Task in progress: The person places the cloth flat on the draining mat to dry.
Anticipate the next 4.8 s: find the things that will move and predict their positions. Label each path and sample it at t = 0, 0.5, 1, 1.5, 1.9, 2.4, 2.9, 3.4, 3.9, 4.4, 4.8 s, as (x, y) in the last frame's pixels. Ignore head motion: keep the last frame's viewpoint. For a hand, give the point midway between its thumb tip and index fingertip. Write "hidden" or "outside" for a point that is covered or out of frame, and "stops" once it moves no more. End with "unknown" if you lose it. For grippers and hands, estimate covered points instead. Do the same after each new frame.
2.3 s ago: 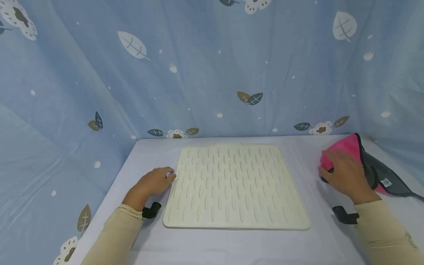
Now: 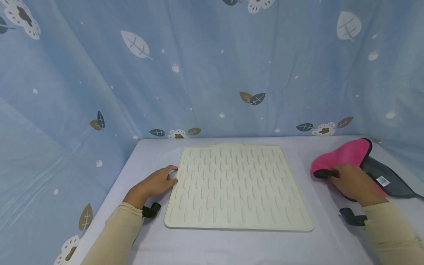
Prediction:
pink and gray cloth: (358, 168) (348, 168) (341, 167) (332, 166) (324, 166) (317, 166) (299, 166) (283, 165) (269, 165) (254, 166) (248, 167)
right hand: (334, 183) (319, 178) (317, 174) (314, 168) (310, 170) (304, 172) (292, 167) (271, 158) (253, 156) (231, 158) (217, 164)

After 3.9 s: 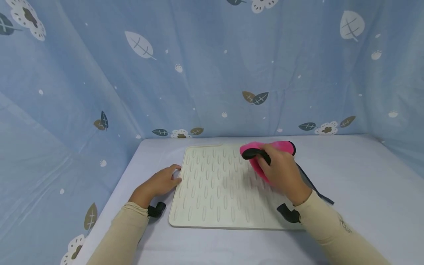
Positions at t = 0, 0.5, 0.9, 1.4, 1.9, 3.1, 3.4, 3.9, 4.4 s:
pink and gray cloth: (274, 164) (259, 166) (252, 166) (249, 169) (246, 170) (243, 170) (244, 171) (242, 173) (240, 173)
left hand: (179, 175) (178, 175) (178, 175) (179, 174) (179, 174) (179, 174) (179, 174) (178, 172) (210, 176)
right hand: (257, 155) (234, 157) (221, 164) (214, 183) (226, 189) (263, 192) (260, 194) (255, 195) (252, 193)

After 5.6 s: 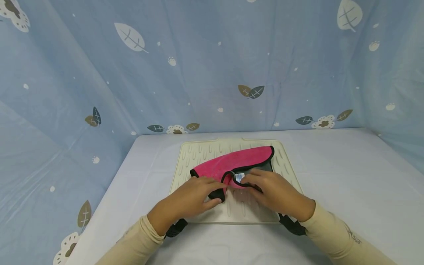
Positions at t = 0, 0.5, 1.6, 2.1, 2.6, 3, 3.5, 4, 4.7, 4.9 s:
pink and gray cloth: (235, 170) (234, 170) (234, 171) (234, 173) (234, 180) stops
left hand: (222, 196) (215, 195) (197, 180) (200, 189) (204, 206) (206, 211) stops
right hand: (244, 190) (244, 191) (252, 198) (258, 200) (258, 210) (257, 207) (256, 178) (255, 168) (256, 158) (256, 150)

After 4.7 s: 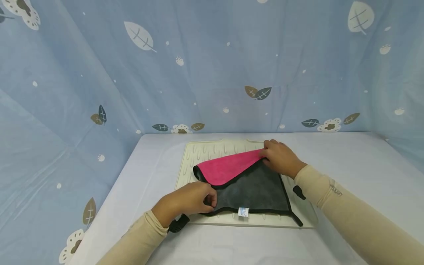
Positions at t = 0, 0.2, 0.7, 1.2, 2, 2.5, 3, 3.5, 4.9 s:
pink and gray cloth: (242, 183) (242, 181) (242, 181) (242, 181) (238, 181) (239, 181) (238, 180) (237, 179) (236, 177)
left hand: (210, 212) (210, 212) (210, 212) (211, 209) (213, 186) (212, 190) (212, 184) (204, 153) (208, 143)
right hand: (262, 160) (262, 151) (259, 153) (263, 166) (252, 206) stops

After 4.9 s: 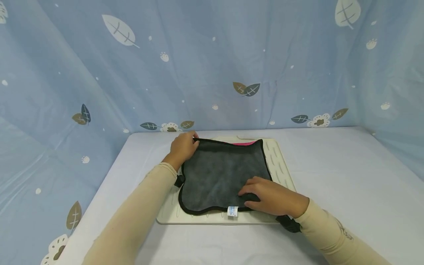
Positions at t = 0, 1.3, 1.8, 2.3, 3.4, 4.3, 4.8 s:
left hand: (197, 141) (217, 202) (213, 210) (211, 208) (208, 206) (208, 212) (207, 215)
right hand: (242, 203) (246, 201) (246, 208) (244, 208) (250, 211) (248, 216) (248, 219)

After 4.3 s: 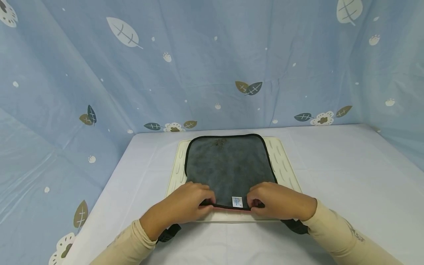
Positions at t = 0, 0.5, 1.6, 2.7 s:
right hand: (252, 214) (252, 216) (250, 215) (245, 203)

